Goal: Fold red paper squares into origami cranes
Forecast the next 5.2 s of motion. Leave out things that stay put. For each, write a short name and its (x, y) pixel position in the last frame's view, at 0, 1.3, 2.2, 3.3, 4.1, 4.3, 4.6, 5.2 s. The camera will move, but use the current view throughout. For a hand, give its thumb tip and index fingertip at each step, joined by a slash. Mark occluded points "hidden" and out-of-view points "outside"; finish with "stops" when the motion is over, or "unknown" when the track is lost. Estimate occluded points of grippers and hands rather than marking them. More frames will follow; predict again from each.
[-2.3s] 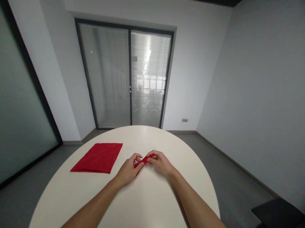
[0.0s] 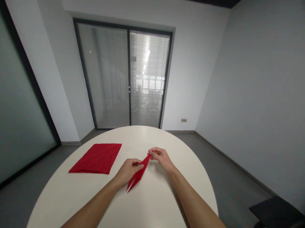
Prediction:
red origami paper crane: (140, 170) (144, 163) (143, 165) (146, 163) (143, 156) (144, 156) (142, 155) (142, 150)
left hand: (145, 165)/(146, 167) (143, 159)/(140, 156) (143, 160)/(142, 159) (144, 160)/(142, 159) (141, 157)/(138, 159) (142, 159)/(141, 159) (139, 157)/(138, 158) (141, 159)/(142, 156)
right hand: (150, 151)/(149, 152) (144, 161)/(144, 156) (145, 160)/(145, 160) (144, 159)/(144, 157) (148, 154)/(148, 147) (150, 152)/(150, 150) (150, 149)/(153, 148) (140, 158)/(141, 157)

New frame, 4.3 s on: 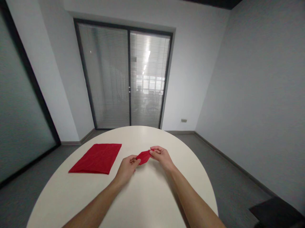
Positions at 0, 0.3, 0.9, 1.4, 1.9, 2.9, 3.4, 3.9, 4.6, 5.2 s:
red origami paper crane: (144, 156) (143, 155) (142, 150) (143, 151) (142, 152) (145, 161) (143, 156) (143, 157) stops
right hand: (150, 152)/(151, 150) (150, 149)/(153, 148) (140, 158)/(141, 157) (142, 157)/(142, 155) (144, 156)/(143, 154) (150, 150)/(146, 151) (147, 157)/(148, 153) (146, 159)/(147, 157) (145, 160)/(145, 154) (145, 159)/(145, 158)

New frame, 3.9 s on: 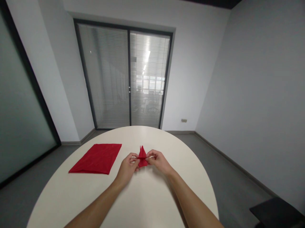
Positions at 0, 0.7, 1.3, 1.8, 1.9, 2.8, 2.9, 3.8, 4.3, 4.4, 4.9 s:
red origami paper crane: (142, 158) (143, 158) (142, 159) (143, 162) stops
right hand: (146, 159)/(147, 157) (145, 160)/(145, 155) (145, 159)/(145, 158) (145, 159)/(146, 160) (145, 158)/(146, 158) (149, 154)/(149, 152) (148, 154)/(149, 154) (147, 153)/(145, 151) (146, 154)/(147, 153) (146, 154)/(148, 152) (148, 153)/(148, 149)

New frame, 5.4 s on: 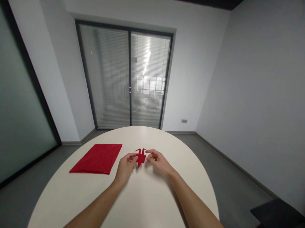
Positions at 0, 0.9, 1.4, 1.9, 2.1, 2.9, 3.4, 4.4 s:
red origami paper crane: (141, 158) (142, 159) (143, 158) (147, 153) (156, 145) (161, 140) stops
left hand: (138, 156)/(138, 156) (140, 160)/(138, 155) (141, 159)/(139, 158) (140, 160)/(141, 159) (141, 167)/(142, 162) (143, 164)/(146, 162) (143, 162)/(146, 160) unknown
right hand: (147, 159)/(145, 153) (144, 162)/(144, 156) (145, 161)/(147, 155) (149, 153)/(152, 151) (156, 146)/(160, 146) (162, 141)/(164, 139) (164, 145)/(165, 141) (165, 159)/(164, 156)

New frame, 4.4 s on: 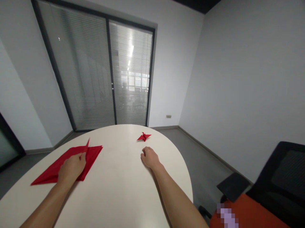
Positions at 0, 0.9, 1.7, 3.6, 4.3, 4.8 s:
red paper square: hidden (127, 169) (123, 170) (121, 159) stops
right hand: (143, 154)/(143, 151) (133, 151)/(130, 151) (119, 162)/(119, 154) (123, 175)/(121, 164) (126, 158)/(128, 149) (121, 160)/(123, 149)

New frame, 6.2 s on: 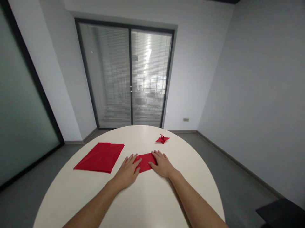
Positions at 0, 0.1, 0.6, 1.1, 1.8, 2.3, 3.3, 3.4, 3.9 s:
red paper square: (143, 162) (143, 163) (144, 163) (145, 162) (144, 164) (145, 163) (147, 172) (147, 171) (150, 172)
left hand: (139, 168)/(142, 159) (139, 169)/(144, 161) (140, 171)/(146, 163) (141, 170)/(144, 159) (137, 162)/(137, 151) (139, 161)/(137, 152) (137, 156)/(135, 156) (136, 156)/(134, 156) (137, 153)/(135, 155)
right hand: (150, 163)/(152, 151) (150, 163)/(152, 151) (151, 164)/(152, 151) (153, 158)/(157, 144) (149, 165)/(150, 145) unknown

